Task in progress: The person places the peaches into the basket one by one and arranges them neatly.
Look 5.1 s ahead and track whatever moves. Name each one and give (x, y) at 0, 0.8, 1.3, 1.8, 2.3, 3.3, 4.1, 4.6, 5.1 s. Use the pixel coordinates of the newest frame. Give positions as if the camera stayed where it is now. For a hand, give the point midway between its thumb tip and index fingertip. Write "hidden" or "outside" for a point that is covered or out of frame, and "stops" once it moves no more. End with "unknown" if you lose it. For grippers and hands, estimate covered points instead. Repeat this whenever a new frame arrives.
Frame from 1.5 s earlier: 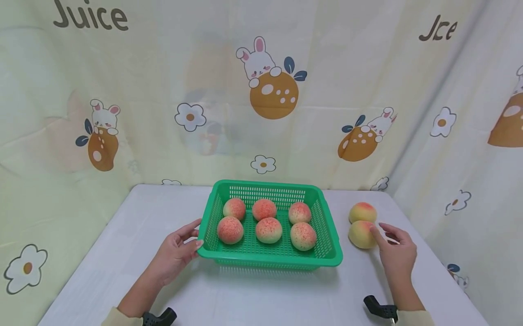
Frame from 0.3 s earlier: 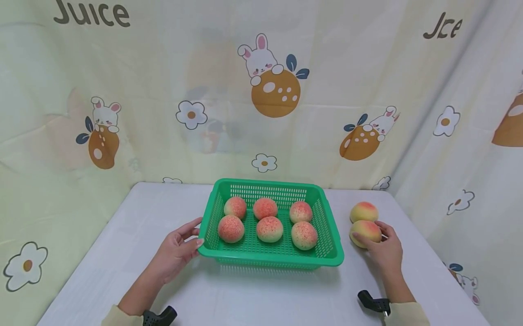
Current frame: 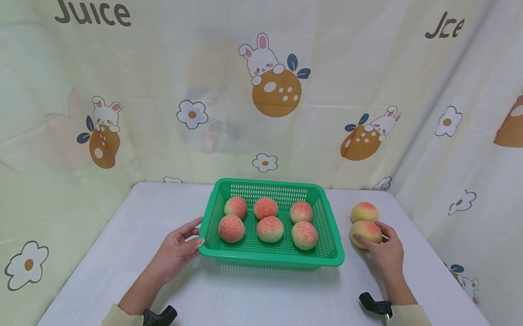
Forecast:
smooth yellow-red peach: (365, 235) (363, 232) (357, 228) (343, 225) (321, 222) (284, 224) (262, 230) (255, 233) (253, 236)
right hand: (371, 226) (369, 224) (363, 219) (350, 216) (327, 213) (292, 217) (269, 221) (262, 226) (260, 231)

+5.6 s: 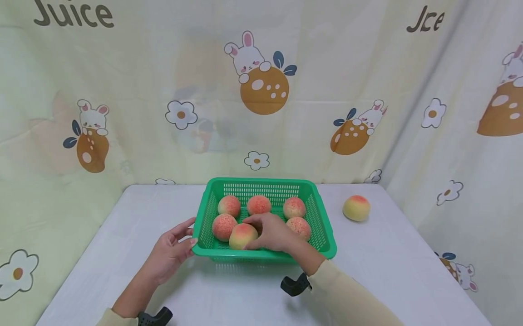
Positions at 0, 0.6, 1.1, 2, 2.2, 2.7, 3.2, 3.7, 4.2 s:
right hand: (250, 234) (253, 234) (255, 231) (266, 221) (270, 217) (288, 206) (311, 200) (335, 198) (355, 197)

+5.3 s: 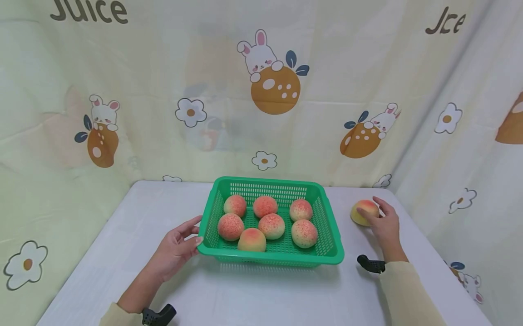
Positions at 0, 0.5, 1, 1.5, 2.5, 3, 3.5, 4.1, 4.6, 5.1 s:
smooth yellow-red peach: (364, 213) (365, 213) (366, 213) (365, 213) (364, 217) (360, 220) (359, 225) (361, 227) (362, 228) (352, 228)
right hand: (371, 201) (371, 202) (371, 202) (371, 203) (370, 207) (366, 211) (365, 214) (367, 218) (367, 216) (356, 217)

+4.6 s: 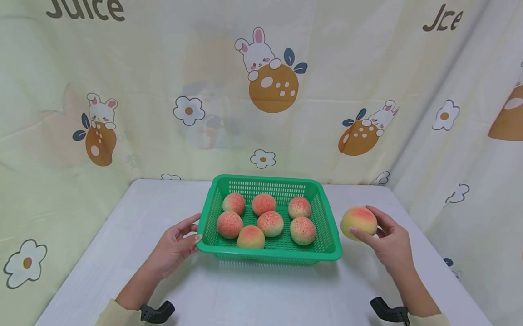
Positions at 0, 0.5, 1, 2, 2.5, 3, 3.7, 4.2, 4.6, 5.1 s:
smooth yellow-red peach: (359, 224) (349, 223) (329, 224) (297, 230) (289, 233) (286, 235) (284, 237) stops
right hand: (365, 213) (354, 214) (335, 216) (301, 223) (293, 228) (289, 232) stops

